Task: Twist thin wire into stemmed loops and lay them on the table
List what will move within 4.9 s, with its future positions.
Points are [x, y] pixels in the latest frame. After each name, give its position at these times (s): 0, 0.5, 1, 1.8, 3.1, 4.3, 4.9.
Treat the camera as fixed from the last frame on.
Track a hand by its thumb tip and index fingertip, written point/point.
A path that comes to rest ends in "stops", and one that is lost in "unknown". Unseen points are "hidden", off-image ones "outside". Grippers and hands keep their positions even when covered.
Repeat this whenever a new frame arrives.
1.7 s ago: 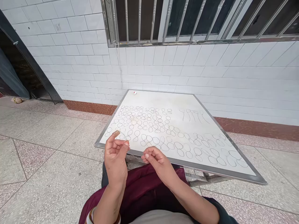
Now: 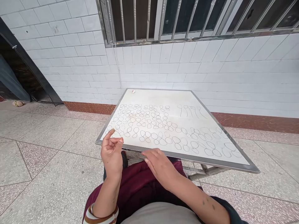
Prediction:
thin wire loop: [125, 148] [138, 146] [139, 145] [139, 145] [140, 147] [132, 154] [134, 153]
left hand: [124, 139]/[114, 130] [137, 142]/[129, 132] [139, 140]/[133, 132] [139, 140]/[134, 132] [140, 142]/[137, 132] [124, 139]/[117, 128] [132, 143]/[124, 132]
right hand: [144, 159]/[139, 157] [141, 149]/[136, 148] [142, 148]/[136, 148] [144, 147]/[138, 146] [141, 148]/[139, 151] [139, 148]/[137, 153] [134, 149]/[132, 154]

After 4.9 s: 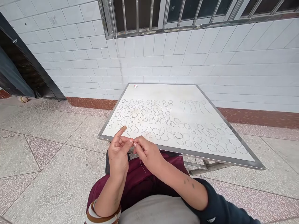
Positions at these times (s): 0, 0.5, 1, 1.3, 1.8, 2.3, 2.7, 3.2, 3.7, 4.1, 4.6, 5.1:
thin wire loop: [135, 147] [134, 147] [138, 152] [138, 153] [140, 156] [142, 156] [141, 156] [138, 153] [138, 154] [137, 153] stops
left hand: [132, 138]/[125, 127] [132, 139]/[125, 128] [137, 143]/[130, 128] [136, 144]/[131, 129] [141, 151]/[136, 134] [144, 151]/[139, 137] [144, 151]/[140, 137] [139, 149]/[136, 136] [140, 149]/[136, 136] [135, 146]/[135, 137] [139, 148]/[135, 137] [139, 147]/[136, 138]
right hand: [135, 144]/[133, 149] [137, 149]/[136, 153] [139, 151]/[137, 156] [138, 150]/[137, 155] [140, 145]/[138, 143] [142, 140]/[142, 147] [140, 139]/[135, 146] [140, 148]/[135, 142] [140, 146]/[137, 143] [139, 146]/[137, 143] [139, 148]/[136, 144] [140, 148]/[140, 145]

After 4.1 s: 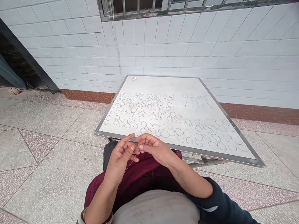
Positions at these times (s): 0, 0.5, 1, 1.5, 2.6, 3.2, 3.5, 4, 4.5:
thin wire loop: [137, 154] [138, 153] [136, 152] [140, 153] [140, 161] [144, 154] [145, 156] [147, 155] [149, 163]
left hand: [135, 146]/[134, 135] [139, 148]/[134, 136] [139, 147]/[136, 136] [141, 147]/[137, 136] [143, 159]/[139, 142] [140, 169]/[139, 155] [143, 172]/[142, 160] [145, 175]/[143, 163] [139, 157]/[132, 141]
right hand: [139, 147]/[136, 142] [139, 148]/[136, 143] [140, 148]/[140, 145] [142, 143]/[142, 143] [143, 153]/[142, 150] [145, 148]/[145, 147] [146, 149]/[146, 148] [148, 148]/[148, 146] [146, 155]/[146, 142]

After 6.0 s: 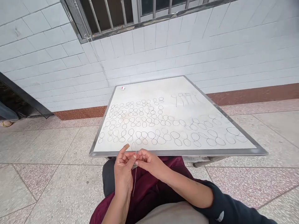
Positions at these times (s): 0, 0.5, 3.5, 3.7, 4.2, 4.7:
thin wire loop: [136, 165] [139, 158] [171, 99] stops
left hand: [135, 155]/[128, 145] [137, 148]/[128, 141] unknown
right hand: [133, 163]/[138, 161] [139, 157]/[139, 157] [167, 103]/[169, 101] [157, 112]/[157, 111] [148, 167]/[145, 161] unknown

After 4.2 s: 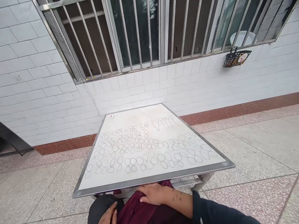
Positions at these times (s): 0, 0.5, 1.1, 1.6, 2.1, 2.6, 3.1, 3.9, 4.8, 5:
thin wire loop: [146, 125] [146, 125] [146, 125] [146, 125] [146, 125] [146, 125] [145, 120] [131, 168] [132, 184] [133, 183]

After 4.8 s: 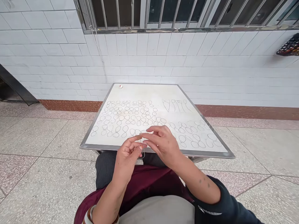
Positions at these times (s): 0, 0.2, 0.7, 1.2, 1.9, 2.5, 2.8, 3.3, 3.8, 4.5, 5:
thin wire loop: [143, 148] [143, 148] [142, 146] [141, 146] [138, 145] [138, 144] [134, 146] [131, 147] [127, 147] [122, 153] [136, 145]
left hand: [143, 145]/[142, 137] [143, 147]/[144, 139] [139, 144]/[141, 137] [141, 147]/[140, 139] [137, 143]/[131, 134] [135, 142]/[128, 132] [125, 137]/[116, 130] [126, 137]/[118, 130] [123, 135]/[116, 130] [117, 136]/[110, 129] [135, 143]/[127, 133]
right hand: [147, 141]/[140, 138] [145, 139]/[141, 136] [147, 139]/[143, 139] [144, 141]/[140, 141] [140, 147]/[139, 145] [142, 147]/[140, 142] [144, 144]/[147, 145] [134, 152]/[132, 152] [130, 151]/[125, 150] [134, 159]/[128, 158] [137, 140]/[134, 141]

